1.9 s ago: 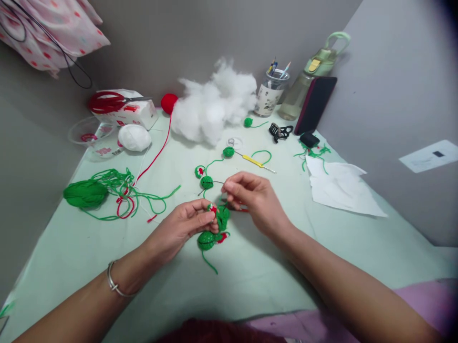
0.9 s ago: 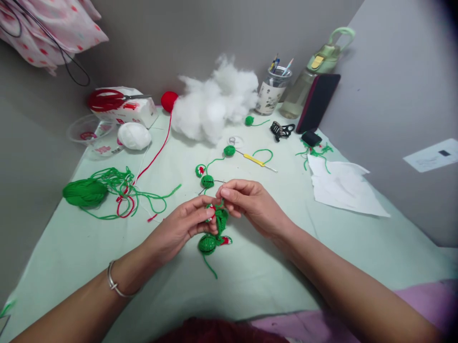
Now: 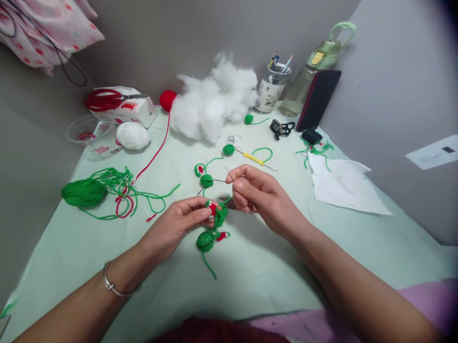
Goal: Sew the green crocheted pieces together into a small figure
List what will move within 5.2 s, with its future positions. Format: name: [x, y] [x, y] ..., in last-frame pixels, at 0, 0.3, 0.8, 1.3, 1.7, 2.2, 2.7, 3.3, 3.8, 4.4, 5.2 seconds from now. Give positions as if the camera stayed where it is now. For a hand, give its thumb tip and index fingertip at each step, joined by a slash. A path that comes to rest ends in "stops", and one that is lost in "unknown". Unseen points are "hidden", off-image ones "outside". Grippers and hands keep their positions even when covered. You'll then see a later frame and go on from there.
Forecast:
green crocheted figure with balls and red trim: [213, 225] [208, 218] [207, 216] [207, 217] [208, 219] [205, 223] [204, 222] [208, 236] [204, 233] [198, 226] [193, 215]
metal sewing needle: [228, 171] [219, 196] [216, 199] [216, 200] [215, 204] [211, 203] [213, 197] [213, 200] [214, 204] [221, 192] [212, 201]
left hand: [215, 209]/[217, 213] [207, 200]/[208, 202] [202, 197]/[203, 200] [203, 197]/[202, 198] [205, 201]/[204, 200] [210, 207]/[210, 202] [211, 207]/[213, 207] [220, 219]/[218, 223] [218, 215]/[220, 222] [212, 209]/[210, 208] [203, 201]/[204, 201]
right hand: [232, 179]/[230, 187] [226, 194]/[220, 199] [226, 198]/[220, 205] [226, 200]/[220, 208] [223, 204]/[218, 212] [214, 208]/[214, 212] [214, 204]/[208, 200] [212, 209]/[215, 212] [215, 198]/[220, 204] [225, 188]/[227, 197] [223, 204]/[219, 213]

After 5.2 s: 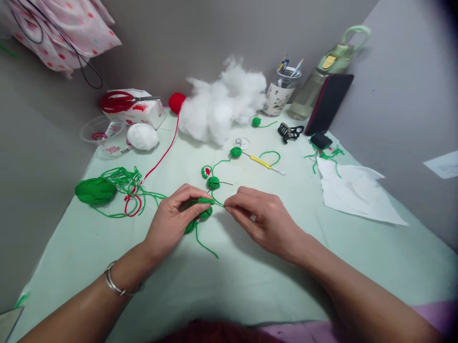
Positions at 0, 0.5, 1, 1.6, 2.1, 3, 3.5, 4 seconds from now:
green crocheted figure with balls and red trim: [201, 216] [202, 218] [203, 220] [208, 235] [208, 233] [202, 232] [198, 225] [198, 226]
metal sewing needle: [221, 204] [221, 208] [221, 207] [221, 213] [220, 211] [239, 175] [246, 159] [246, 159]
left hand: [211, 203]/[212, 203] [216, 210]/[216, 210] [215, 208]/[215, 208] [224, 221]/[219, 232] [225, 218]/[218, 229] [221, 210]/[219, 220] [215, 201]/[215, 204] [216, 205]/[213, 206]
right hand: [232, 207]/[227, 216] [225, 209]/[223, 218] [227, 211]/[213, 201] [220, 214]/[222, 218] [224, 204]/[227, 211] [242, 188]/[233, 183] [245, 211]/[245, 209] [233, 202]/[229, 214]

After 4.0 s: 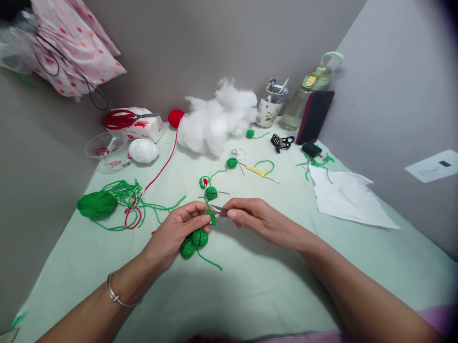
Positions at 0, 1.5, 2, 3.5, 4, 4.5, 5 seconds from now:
green crocheted figure with balls and red trim: [197, 236] [199, 229] [205, 223] [197, 238] stops
metal sewing needle: [241, 170] [241, 170] [241, 170] hidden hidden [213, 174] [213, 175]
orange-red thread snips: [223, 211] [245, 217] stops
left hand: [214, 215]/[211, 216] [203, 205]/[196, 201] [211, 214]/[208, 203] [134, 176]/[137, 177] [162, 185]/[166, 187] [173, 189]/[177, 193] [177, 186]/[181, 193]
right hand: [229, 212]/[227, 224] [212, 236]/[208, 211] [223, 207]/[219, 210] [256, 181]/[252, 186] [245, 184]/[240, 186] [222, 170]/[217, 174] [223, 173]/[219, 176]

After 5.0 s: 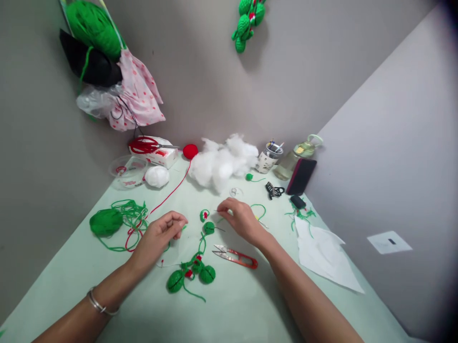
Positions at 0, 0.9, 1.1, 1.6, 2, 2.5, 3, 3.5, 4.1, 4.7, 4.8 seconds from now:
metal sewing needle: [215, 212] [190, 212] [191, 211] [188, 210] [188, 209] [193, 226] [194, 229] [196, 228] [199, 229] [195, 227] [195, 228]
small crocheted watermelon slice with yarn tail: [205, 215] [197, 227] [197, 222] [194, 223] [193, 223] hidden hidden hidden hidden hidden hidden
left hand: [186, 219]/[186, 224] [191, 224]/[191, 223] [186, 219]/[189, 217] [191, 224]/[189, 231] [186, 221]/[191, 229] [187, 225]/[194, 233] [189, 236]/[202, 234] [188, 237]/[201, 234] [188, 233]/[197, 228] [189, 237]/[198, 236] [189, 237]/[199, 235]
right hand: [224, 211]/[220, 213] [194, 216]/[198, 216] [195, 214]/[199, 214] [195, 215]/[196, 216] [192, 213]/[195, 215] [200, 225]/[202, 236] [195, 237]/[194, 244] [194, 240]/[195, 247] [205, 236]/[204, 242] [198, 233]/[198, 239] [196, 236]/[195, 241]

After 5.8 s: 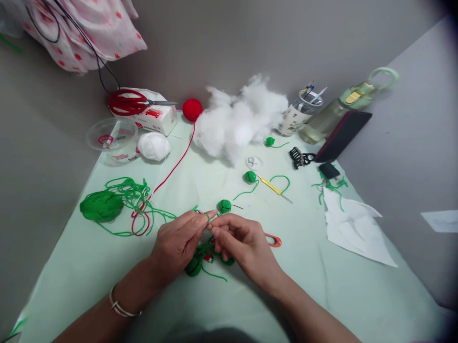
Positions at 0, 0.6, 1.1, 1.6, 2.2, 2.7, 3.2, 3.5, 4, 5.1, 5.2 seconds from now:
small crocheted watermelon slice with yarn tail: hidden hidden hidden hidden [204, 224] hidden hidden hidden [208, 238] hidden hidden
left hand: [203, 224]/[218, 216] [202, 221]/[214, 214] [203, 218]/[217, 208] [205, 219]/[219, 207] [204, 213]/[210, 215] [204, 219]/[213, 218] [204, 224]/[215, 219] [206, 224]/[213, 224] [211, 222]/[220, 219] [202, 224]/[220, 217] [202, 224]/[219, 218]
right hand: [211, 228]/[208, 234] [212, 223]/[211, 231] [215, 219]/[213, 224] [213, 219]/[211, 226] [213, 226]/[212, 235] [216, 222]/[215, 230] [218, 218]/[216, 221] [217, 221]/[214, 219] [221, 222]/[217, 230] [218, 226]/[207, 228] [218, 226]/[207, 227]

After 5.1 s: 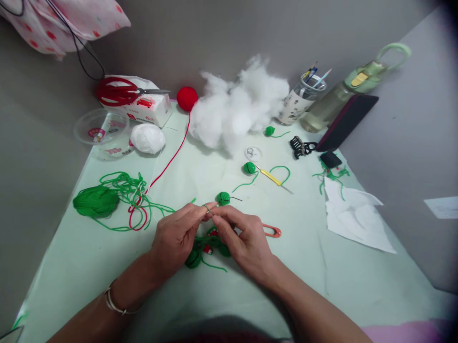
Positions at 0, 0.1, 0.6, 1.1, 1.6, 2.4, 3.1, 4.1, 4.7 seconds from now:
left hand: [200, 217]/[217, 210] [200, 217]/[217, 210] [200, 217]/[217, 211] [199, 217]/[213, 212] [199, 217]/[213, 211] [200, 211]/[215, 202] [197, 211]/[215, 201] [200, 210]/[208, 206] [203, 208]/[202, 212]

